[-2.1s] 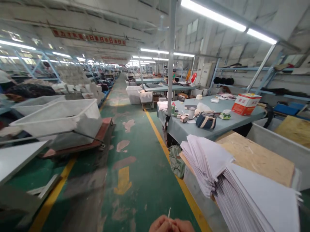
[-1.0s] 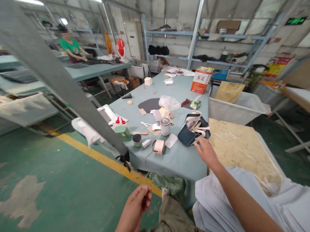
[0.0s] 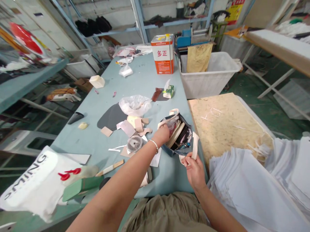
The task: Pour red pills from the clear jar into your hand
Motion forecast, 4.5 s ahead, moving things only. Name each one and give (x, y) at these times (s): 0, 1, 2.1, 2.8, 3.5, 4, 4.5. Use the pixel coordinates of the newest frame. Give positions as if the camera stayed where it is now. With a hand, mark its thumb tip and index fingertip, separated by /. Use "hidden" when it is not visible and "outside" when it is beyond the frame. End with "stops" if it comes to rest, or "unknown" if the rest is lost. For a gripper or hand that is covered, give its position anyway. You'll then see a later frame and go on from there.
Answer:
navy tote bag with cream handles: (178, 136) (179, 136) (178, 135) (176, 136) (178, 135) (176, 134) (173, 130)
left hand: (167, 133)/(166, 127) (173, 129)/(175, 128) unknown
right hand: (188, 158)/(188, 159) (195, 141)/(204, 132) (185, 146)/(185, 147) (185, 144)/(187, 147) (182, 141)/(183, 144) (174, 144)/(173, 146) (170, 152)/(167, 153)

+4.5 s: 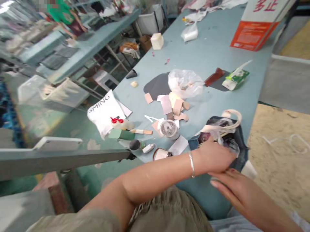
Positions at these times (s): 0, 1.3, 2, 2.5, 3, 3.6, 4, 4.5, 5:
navy tote bag with cream handles: (222, 142) (210, 156) stops
clear jar with green label: (138, 148) (106, 164) hidden hidden outside outside outside outside outside
round black jar lid: (135, 144) (121, 154) (110, 218) (146, 196) (175, 179) (189, 177) stops
handful of red pills: hidden hidden hidden hidden (80, 229) outside outside outside outside
right hand: (213, 181)/(206, 175) (102, 169)/(105, 157) outside unknown

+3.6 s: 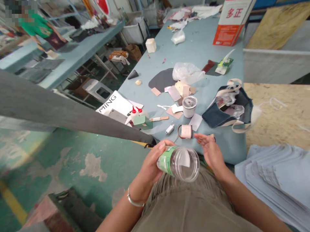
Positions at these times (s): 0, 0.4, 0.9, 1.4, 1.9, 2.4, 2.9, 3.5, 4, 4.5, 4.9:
clear jar with green label: (178, 163) (178, 170) (165, 162) (163, 160) (162, 162) (162, 164) (161, 163) (158, 162) (142, 157) (154, 127) (157, 122)
handful of red pills: (169, 157) (173, 158) (178, 160) (174, 156) (181, 154) (181, 156) (181, 155) (175, 154) (175, 154) (194, 155) (196, 148)
left hand: (165, 145)/(174, 149) (172, 151)/(174, 150) (160, 151)/(162, 152) (159, 150)/(159, 152) (157, 152)/(158, 153) (157, 154)/(158, 155) (155, 153)/(156, 155) (149, 152)/(152, 153) (131, 161)/(147, 151) (160, 130)/(155, 126) (163, 125)/(157, 120)
right hand: (214, 137)/(198, 137) (203, 136)/(184, 138) (194, 137)/(179, 140) (186, 136)/(174, 139) (182, 137)/(172, 140) (182, 139)/(172, 141) (181, 139)/(172, 140) (175, 138)/(167, 140) (174, 138)/(166, 140) (193, 144)/(189, 141) (200, 134)/(189, 133)

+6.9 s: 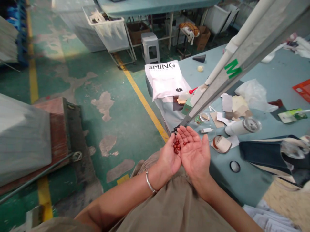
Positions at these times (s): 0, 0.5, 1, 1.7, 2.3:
handful of red pills: (177, 147) (179, 146) (175, 146) (168, 139) (166, 143)
left hand: (175, 135)/(178, 134) (177, 135)/(180, 135) (176, 135)/(179, 134) (171, 128)/(178, 125) (167, 131)/(175, 127)
right hand: (206, 135)/(190, 129) (211, 135)/(193, 128) (203, 133)/(188, 127) (178, 149)/(175, 145) (175, 150)/(176, 152)

